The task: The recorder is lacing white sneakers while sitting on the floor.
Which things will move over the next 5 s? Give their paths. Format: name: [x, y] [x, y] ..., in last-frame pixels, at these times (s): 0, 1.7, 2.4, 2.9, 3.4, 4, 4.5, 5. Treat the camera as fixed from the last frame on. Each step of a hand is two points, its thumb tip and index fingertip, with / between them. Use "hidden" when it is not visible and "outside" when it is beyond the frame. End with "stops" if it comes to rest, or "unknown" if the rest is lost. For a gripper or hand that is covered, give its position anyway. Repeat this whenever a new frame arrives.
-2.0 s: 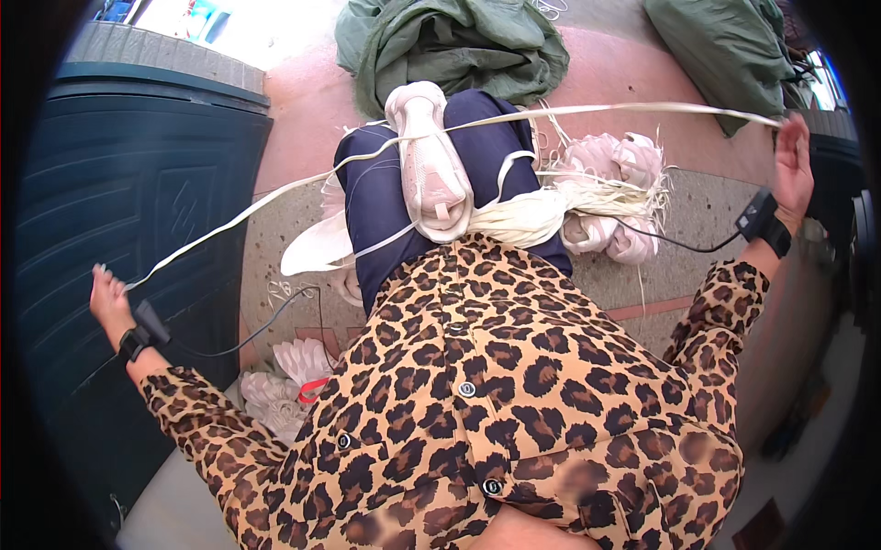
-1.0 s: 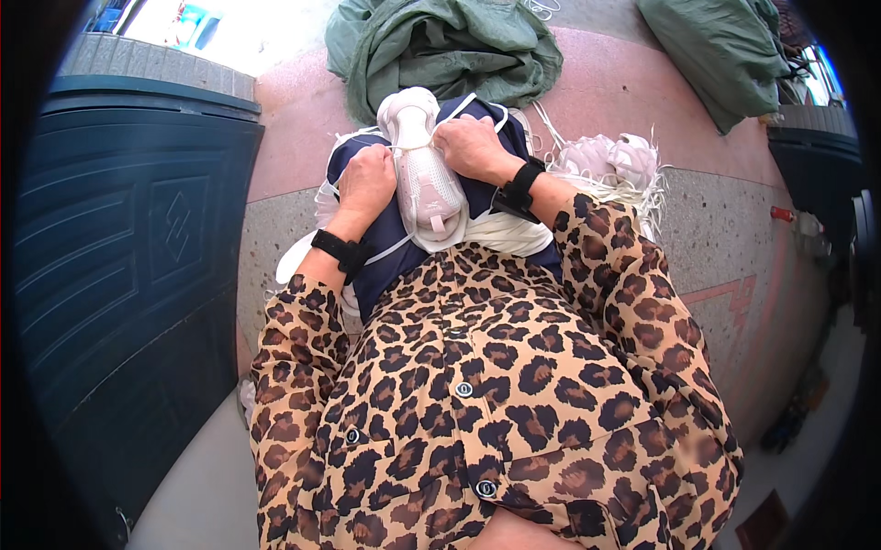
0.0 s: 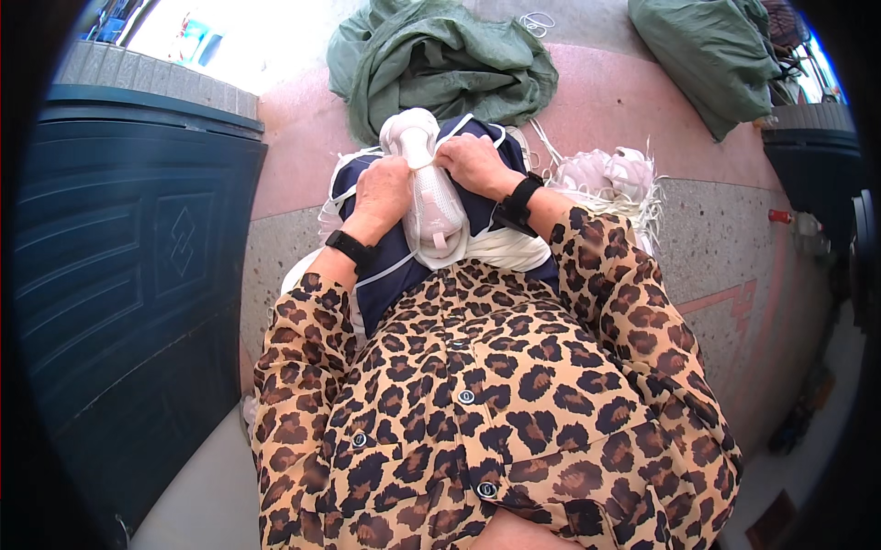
flat white shoelace: [421, 162] [417, 167] [412, 166] [408, 166] [431, 147] [427, 149] [412, 166] [431, 149]
left hand: [405, 172]/[399, 175] [409, 183]/[408, 175] [391, 166]/[390, 166] [395, 169]/[394, 159] [434, 149]/[433, 149] [428, 149]/[426, 149] [396, 167]/[399, 153] [421, 142]/[431, 119]
right hand: [442, 165]/[441, 167] [444, 178]/[443, 174] [424, 176]/[425, 169] [423, 186]/[428, 184] [442, 145]/[445, 162] [430, 136]/[422, 141] outside unknown

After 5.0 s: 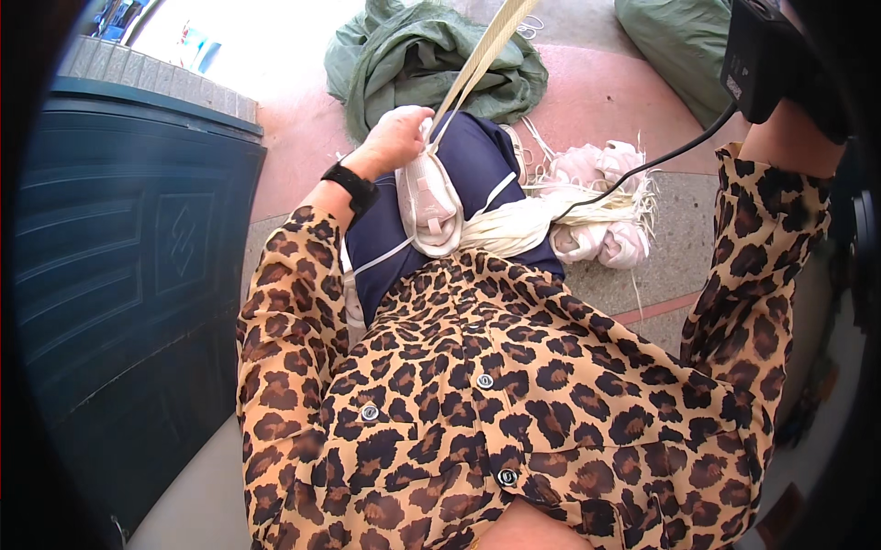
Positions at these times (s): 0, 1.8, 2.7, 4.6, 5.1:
flat white shoelace: [439, 132] [412, 152] [409, 163] [417, 161] [403, 168]
left hand: [420, 136]/[430, 113] [116, 213]/[118, 229] [385, 185]/[387, 184] [408, 177]/[395, 174] [393, 186]/[393, 176]

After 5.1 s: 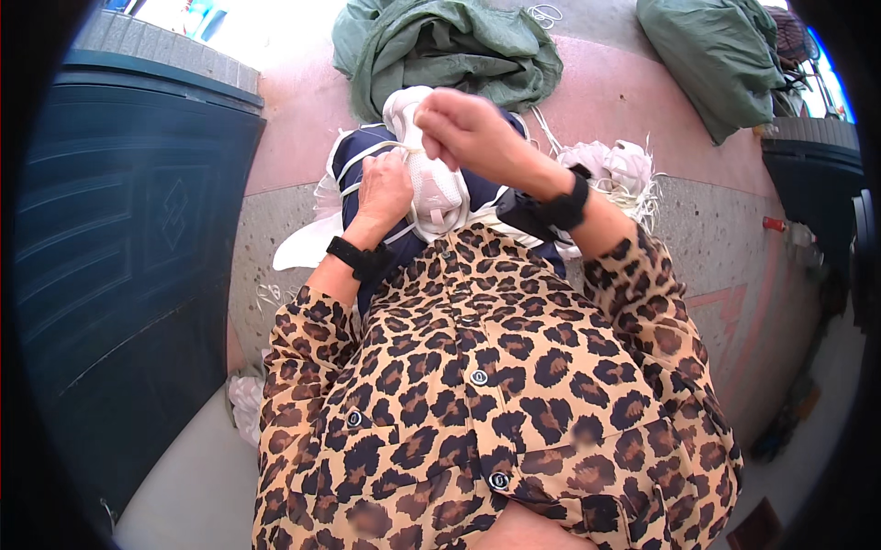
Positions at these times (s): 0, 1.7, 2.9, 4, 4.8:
flat white shoelace: [416, 150] [428, 144] [424, 145] [428, 148] [436, 150]
left hand: [401, 167]/[401, 157] [208, 95]/[207, 106] [394, 169]/[390, 170] [400, 182]/[394, 176] [426, 116]/[426, 114]
right hand: [419, 129]/[424, 135] [772, 10]/[776, 29] [459, 156]/[459, 157] [471, 163]/[471, 159] [465, 158]/[465, 159]

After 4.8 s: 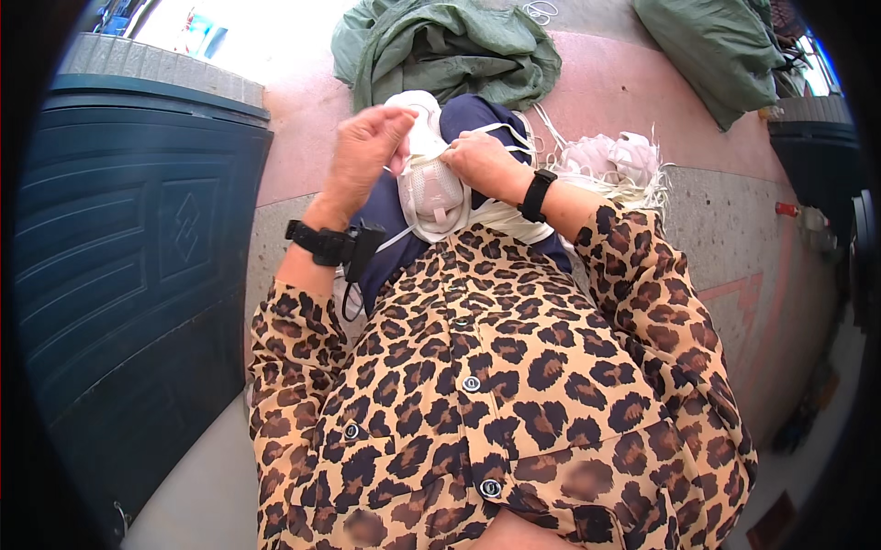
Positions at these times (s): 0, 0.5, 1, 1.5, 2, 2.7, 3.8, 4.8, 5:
left hand: [411, 126]/[412, 125] [411, 179]/[407, 181] [422, 180]/[420, 185] [424, 175]/[414, 157] [436, 175]/[429, 165] [421, 198]/[427, 192] [409, 173]/[417, 155] [234, 192]/[239, 186] [249, 208]/[251, 197]
right hand: [458, 165]/[458, 165] [416, 105]/[418, 117] [444, 168]/[439, 153] [439, 162]/[434, 154] [460, 126]/[456, 136] [447, 170]/[447, 172] [430, 167]/[422, 162] [463, 132]/[443, 120] [459, 134]/[453, 131]

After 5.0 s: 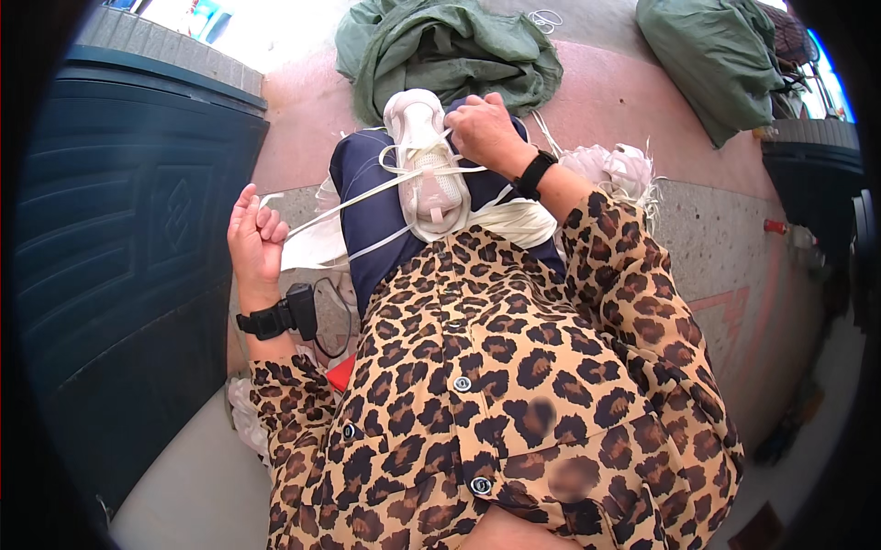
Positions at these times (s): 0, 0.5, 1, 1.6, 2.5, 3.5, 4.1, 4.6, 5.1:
left hand: [249, 197]/[252, 186] [176, 232]/[180, 217] [387, 153]/[382, 145] [367, 174]/[359, 178] [208, 152]/[219, 150] [391, 173]/[388, 175] [437, 162]/[431, 157] [432, 153]/[427, 147] [110, 154]/[129, 140]
right hand: [463, 136]/[458, 133] [456, 163]/[456, 161] [463, 179]/[480, 185] [466, 185]/[478, 190] [658, 155]/[648, 138] [446, 159]/[440, 149] [455, 159]/[452, 140] [433, 141]/[424, 143] [439, 159]/[432, 151]

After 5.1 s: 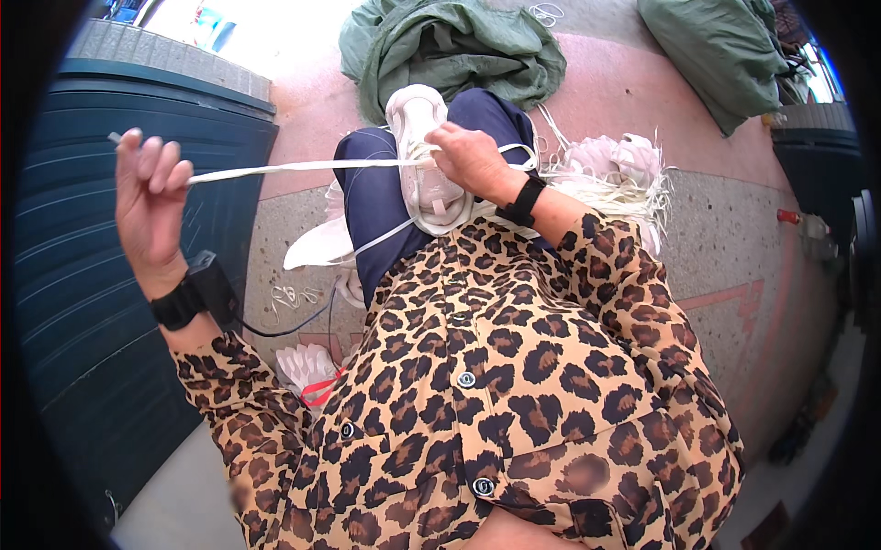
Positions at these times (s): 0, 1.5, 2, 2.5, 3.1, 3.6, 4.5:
flat white shoelace: [418, 155] [426, 161] [443, 152] [435, 149] [436, 156] [422, 164] [421, 147]
left hand: [119, 154]/[136, 141] [419, 189]/[405, 185] [433, 122]/[434, 110] [452, 115]/[441, 99] [427, 139]/[426, 120] [400, 165]/[399, 136] [452, 160]/[456, 145]
right hand: [440, 153]/[433, 145] [467, 171]/[467, 167] [467, 167]/[469, 165] [457, 172]/[460, 171] outside [431, 184]/[430, 196] [450, 42]/[437, 69]

